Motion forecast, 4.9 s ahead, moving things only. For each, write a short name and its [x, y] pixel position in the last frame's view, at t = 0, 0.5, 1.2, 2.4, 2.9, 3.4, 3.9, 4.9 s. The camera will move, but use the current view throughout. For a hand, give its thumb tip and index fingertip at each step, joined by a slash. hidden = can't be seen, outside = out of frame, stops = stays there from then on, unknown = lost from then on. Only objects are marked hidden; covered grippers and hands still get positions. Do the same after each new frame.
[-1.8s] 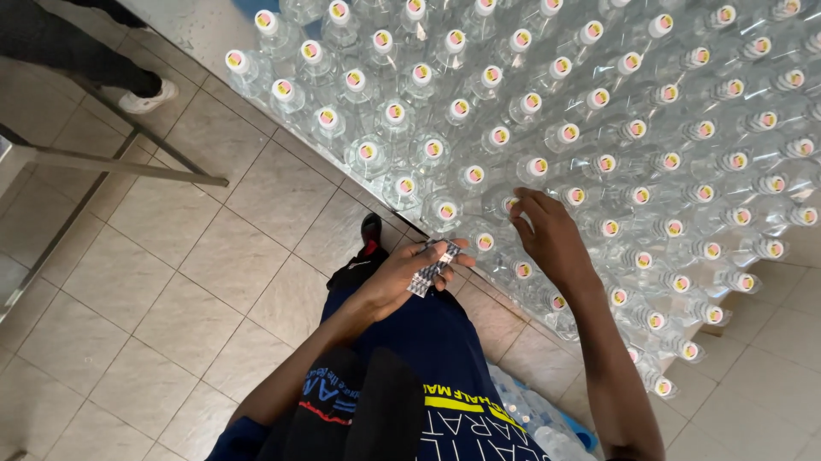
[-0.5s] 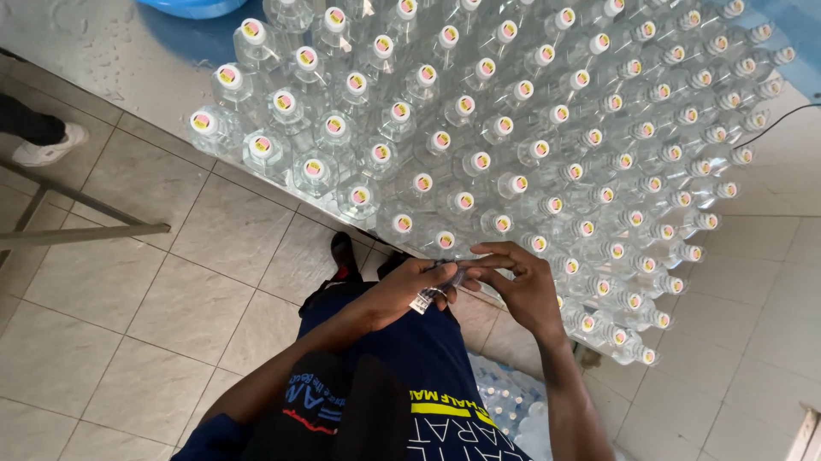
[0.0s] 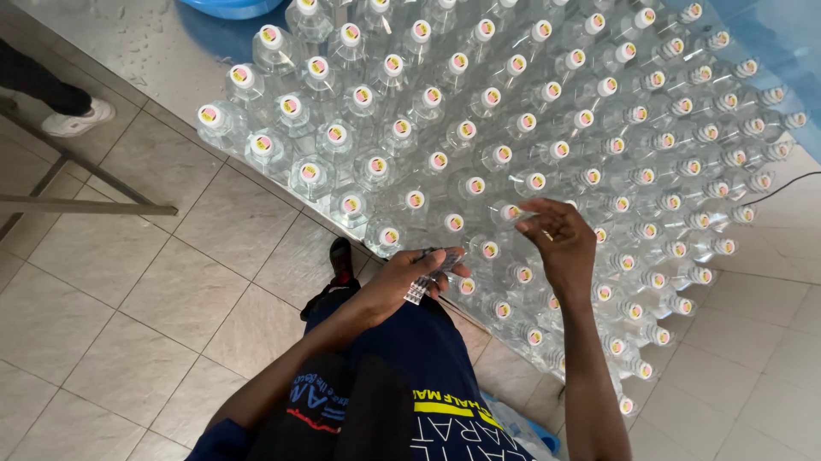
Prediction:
stack of printed plastic cap seals: [430, 274] [431, 268] [437, 262] [448, 278] [442, 270] [429, 268] [434, 275] [414, 283]
clear plastic cap seal: hidden hidden hidden [472, 255] [515, 212] [540, 182] stops
left hand: [442, 255]/[460, 250] [440, 246]/[459, 243] [446, 240]/[463, 235] [465, 258]/[479, 266] [454, 247]/[472, 243] [440, 242]/[459, 240] [447, 249]/[465, 246] [435, 260]/[444, 274]
right hand: [516, 226]/[534, 201] [525, 200]/[521, 189] [508, 225]/[517, 224] [472, 264]/[479, 237] [523, 214]/[527, 210] [542, 190]/[539, 175] [525, 192]/[534, 183] [449, 267]/[448, 245]

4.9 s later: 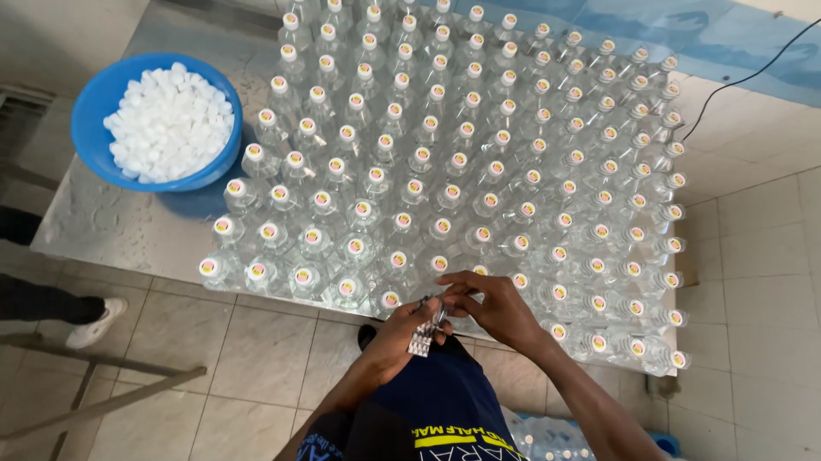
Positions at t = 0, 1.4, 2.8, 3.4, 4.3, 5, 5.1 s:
stack of printed plastic cap seals: [427, 328] [415, 298] [424, 273] [435, 258] [441, 293] [437, 280] [433, 278]
clear plastic cap seal: [444, 300] [495, 169] hidden hidden hidden hidden hidden
clear plastic cap seal: hidden hidden hidden hidden [451, 277] [479, 219] [497, 152]
left hand: [434, 300]/[450, 309] [416, 270]/[432, 263] [415, 237]/[444, 236] [425, 246]/[449, 238] [444, 272]/[460, 283] [435, 259]/[458, 260] [428, 257]/[451, 255]
right hand: [448, 300]/[439, 282] [490, 178]/[497, 176] [442, 302]/[440, 256] [434, 284]/[429, 282] [457, 278]/[452, 251] [481, 213]/[475, 204] [501, 150]/[495, 143]

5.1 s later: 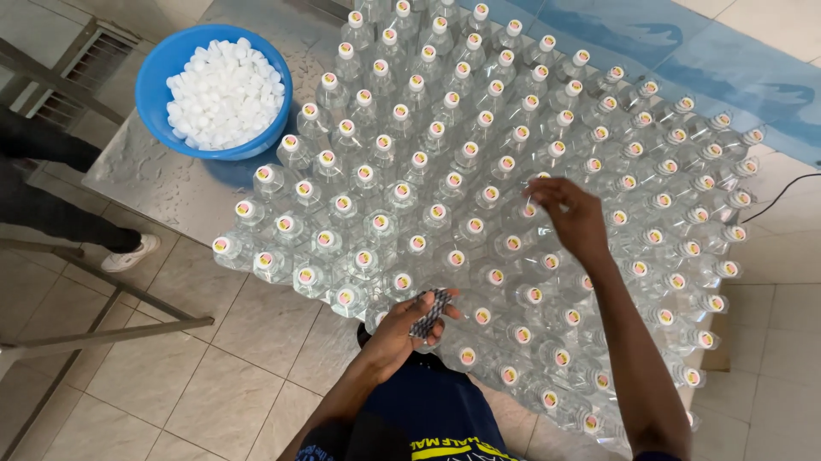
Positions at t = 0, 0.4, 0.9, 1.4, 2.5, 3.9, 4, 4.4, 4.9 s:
stack of printed plastic cap seals: [430, 314] [420, 308] [431, 307] [360, 319] outside [246, 315] [294, 306] [340, 271] [389, 282]
clear plastic cap seal: [530, 199] [540, 172] [545, 177] hidden hidden hidden hidden hidden hidden
left hand: [430, 293]/[455, 293] [416, 289]/[442, 287] [431, 285]/[453, 287] [350, 299]/[386, 289] outside/[1, 341] [261, 298]/[280, 324] [291, 284]/[325, 298] [337, 250]/[367, 253] [397, 274]/[402, 299]
right hand: [534, 198]/[530, 189] [548, 175]/[538, 170] [539, 185]/[545, 180] [506, 222]/[511, 184] [218, 197]/[262, 185] [255, 305]/[253, 283] [306, 309]/[318, 277] [452, 245]/[443, 241] [403, 276]/[401, 258]

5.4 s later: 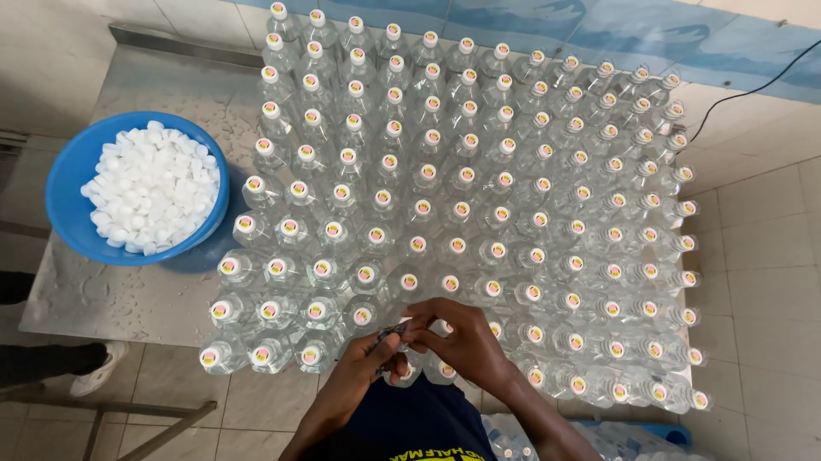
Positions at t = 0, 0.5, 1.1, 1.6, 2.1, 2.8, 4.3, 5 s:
stack of printed plastic cap seals: [389, 344] [345, 348] [341, 337] hidden hidden [415, 308] [367, 330] [388, 303]
clear plastic cap seal: [404, 329] [479, 213] [507, 136] [505, 141] [502, 139] hidden hidden hidden
clear plastic cap seal: hidden hidden hidden hidden hidden [425, 288] [505, 114] hidden
left hand: [394, 333]/[416, 348] [338, 330]/[364, 319] [340, 324]/[363, 304] unknown
right hand: [407, 335]/[405, 314] [481, 214]/[482, 198] [511, 134]/[500, 130] [500, 148]/[506, 141] [498, 155]/[503, 131] [419, 304]/[419, 271] [499, 120]/[503, 117] [452, 194]/[449, 171]

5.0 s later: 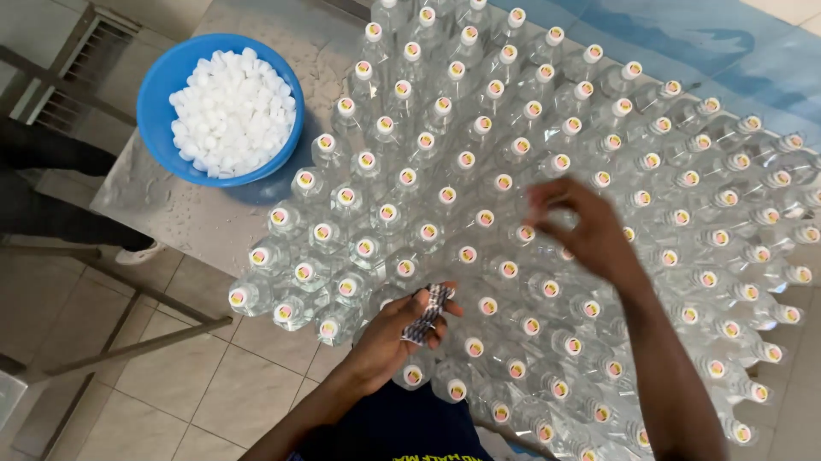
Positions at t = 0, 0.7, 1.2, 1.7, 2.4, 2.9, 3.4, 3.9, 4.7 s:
stack of printed plastic cap seals: [427, 315] [433, 326] [413, 324] [421, 319] [466, 306] [431, 307] [412, 317] [416, 323] [421, 332]
clear plastic cap seal: hidden [531, 202] [623, 99] stops
clear plastic cap seal: hidden hidden hidden hidden [485, 286] [629, 66] [635, 66] [633, 70] [645, 66]
left hand: [426, 293]/[458, 289] [436, 305]/[463, 304] [413, 302]/[438, 297] [421, 296]/[445, 293] [470, 284]/[493, 301] [429, 285]/[455, 287] [408, 293]/[432, 296] [412, 301]/[433, 303] [420, 313]/[440, 308]
right hand: [531, 222]/[537, 196] [539, 206]/[533, 192] [632, 91]/[621, 85] [614, 115]/[632, 97] [489, 285]/[483, 262] [628, 65]/[629, 52] [631, 63]/[634, 61] [626, 77]/[649, 51] [651, 74]/[661, 36]

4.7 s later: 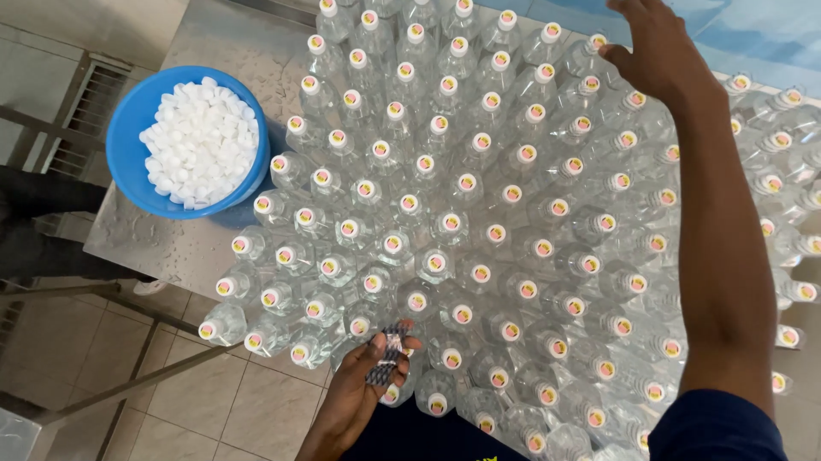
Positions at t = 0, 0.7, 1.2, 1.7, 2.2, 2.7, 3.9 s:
stack of printed plastic cap seals: [387, 356] [383, 429] [341, 451] [329, 431] [366, 457] [384, 457] [330, 415]
clear plastic cap seal: hidden [397, 441] outside [442, 402] stops
left hand: [383, 336]/[410, 327] [391, 436]/[413, 447] [345, 448]/[375, 450] [337, 419]/[371, 409] [376, 446]/[405, 443] [392, 447]/[418, 440] [331, 402]/[367, 385]
right hand: [604, 52]/[609, 10] [396, 445]/[410, 411] [374, 459]/[391, 444] [448, 391]/[442, 386] [444, 411]/[452, 413] [423, 456]/[434, 434] [447, 377]/[448, 360]

